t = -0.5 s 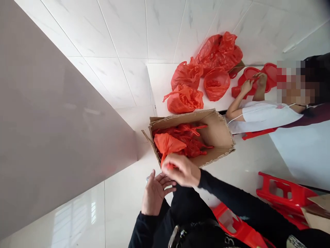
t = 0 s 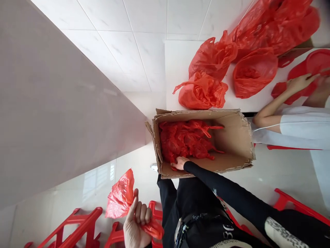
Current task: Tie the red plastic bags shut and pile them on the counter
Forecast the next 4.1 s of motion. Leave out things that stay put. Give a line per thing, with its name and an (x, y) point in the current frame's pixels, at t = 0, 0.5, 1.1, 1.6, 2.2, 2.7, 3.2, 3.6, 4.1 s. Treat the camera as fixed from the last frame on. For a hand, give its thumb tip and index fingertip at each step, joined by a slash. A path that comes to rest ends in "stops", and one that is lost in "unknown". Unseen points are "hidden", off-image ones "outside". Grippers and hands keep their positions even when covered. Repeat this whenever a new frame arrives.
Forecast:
bunch of tied red plastic bags: (123, 198) (166, 177) (146, 201) (154, 180) (147, 193) (159, 181) (155, 186) (157, 181) (166, 176)
left hand: (136, 201)/(135, 203) (165, 189)/(166, 196) (147, 204)/(147, 202) (154, 191)/(159, 200) (152, 198)/(150, 204) (164, 193)/(166, 201) (163, 194)/(163, 194) (160, 193)/(160, 209) (178, 183)/(175, 193)
right hand: (171, 161)/(173, 160) (170, 219)/(173, 219) (173, 139)/(174, 137) (163, 218)/(168, 213) (182, 154)/(184, 154) (169, 216)/(172, 213) (199, 149)/(199, 149) (202, 155)/(204, 157) (178, 199)/(180, 198)

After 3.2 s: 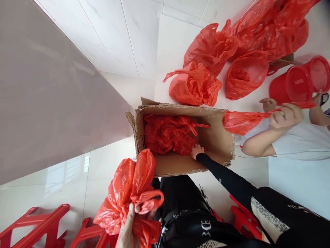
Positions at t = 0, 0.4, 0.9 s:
bunch of tied red plastic bags: (129, 194) (133, 188) (144, 182)
left hand: (138, 205)/(138, 203) (134, 202)/(133, 222) (158, 191)/(154, 202)
right hand: (184, 149)/(184, 149) (186, 155)/(188, 158) (156, 211)/(158, 209)

